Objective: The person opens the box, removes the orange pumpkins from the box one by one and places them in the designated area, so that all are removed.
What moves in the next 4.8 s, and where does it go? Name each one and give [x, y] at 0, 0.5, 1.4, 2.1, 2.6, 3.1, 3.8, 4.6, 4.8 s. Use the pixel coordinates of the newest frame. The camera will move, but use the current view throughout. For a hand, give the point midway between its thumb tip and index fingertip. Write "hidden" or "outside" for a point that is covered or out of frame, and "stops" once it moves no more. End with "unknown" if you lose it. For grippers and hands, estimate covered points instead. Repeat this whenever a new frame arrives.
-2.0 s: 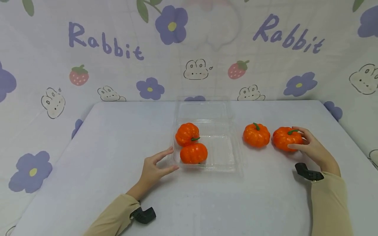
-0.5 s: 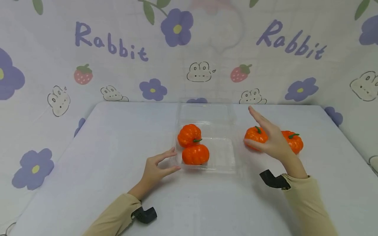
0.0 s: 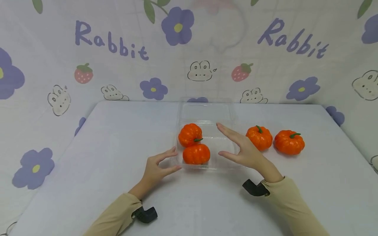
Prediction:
orange toy pumpkin: [196, 155] [196, 155] [196, 153] [196, 152] [195, 149] [199, 147] [201, 145] [234, 143] [243, 145]
right hand: [219, 138] [204, 150] [200, 151] [202, 149] [203, 147] [206, 146] [207, 139] [238, 139] [246, 140]

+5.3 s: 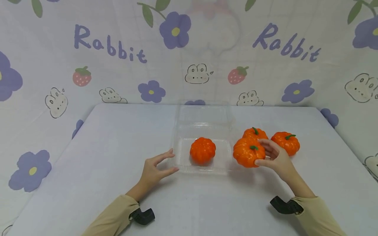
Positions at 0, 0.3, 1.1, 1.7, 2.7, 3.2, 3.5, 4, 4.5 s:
orange toy pumpkin: [249, 152] [256, 156] [262, 160] stops
right hand: [253, 147] [258, 149] [265, 153] [264, 156] [270, 149] [247, 140] [226, 139] [207, 143] [205, 149]

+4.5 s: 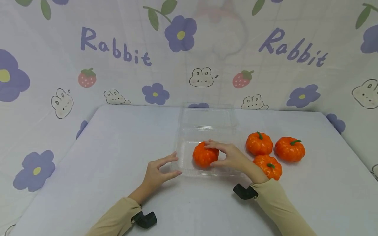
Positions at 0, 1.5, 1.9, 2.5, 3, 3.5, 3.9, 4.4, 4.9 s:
orange toy pumpkin: [206, 154] [205, 153] [206, 152] [211, 147] [210, 147] [211, 145] [212, 146] [212, 145] [216, 145]
right hand: [208, 153] [211, 148] [212, 149] [216, 146] [216, 142] [217, 140] [218, 141] [218, 139] [222, 140]

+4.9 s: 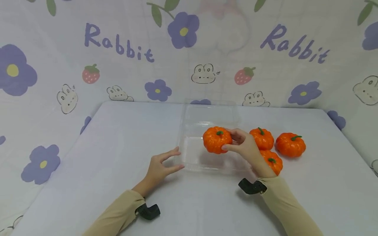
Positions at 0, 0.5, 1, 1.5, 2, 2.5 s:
orange toy pumpkin: [217, 140] [235, 142] [256, 144] [283, 146] [295, 153] [300, 163]
right hand: [223, 135] [241, 138] [262, 143] [288, 145] [296, 151] [299, 155]

